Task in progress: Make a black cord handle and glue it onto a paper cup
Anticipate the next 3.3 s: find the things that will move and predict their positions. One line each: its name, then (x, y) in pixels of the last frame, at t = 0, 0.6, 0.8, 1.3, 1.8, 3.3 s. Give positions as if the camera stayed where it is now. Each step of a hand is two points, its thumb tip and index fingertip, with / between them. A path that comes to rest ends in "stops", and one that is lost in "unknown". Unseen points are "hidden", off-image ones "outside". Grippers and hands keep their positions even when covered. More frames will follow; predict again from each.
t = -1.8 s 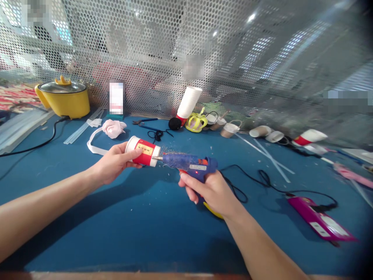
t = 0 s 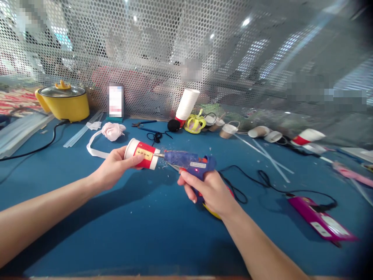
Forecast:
blue hot glue gun: (191, 164) (189, 168) (191, 163) (193, 159) (191, 164) (197, 153)
right hand: (181, 171)/(181, 183) (180, 175)/(181, 187) (182, 172)/(181, 183) (184, 166)/(182, 173) (182, 172)/(181, 183) (190, 161)/(186, 163)

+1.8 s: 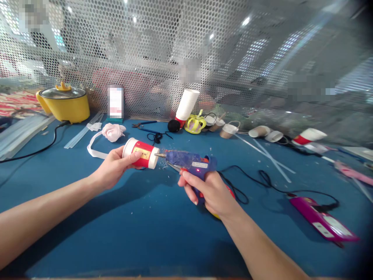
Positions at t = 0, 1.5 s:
blue hot glue gun: (191, 164) (197, 153)
right hand: (182, 172)/(181, 183) (190, 161)/(186, 163)

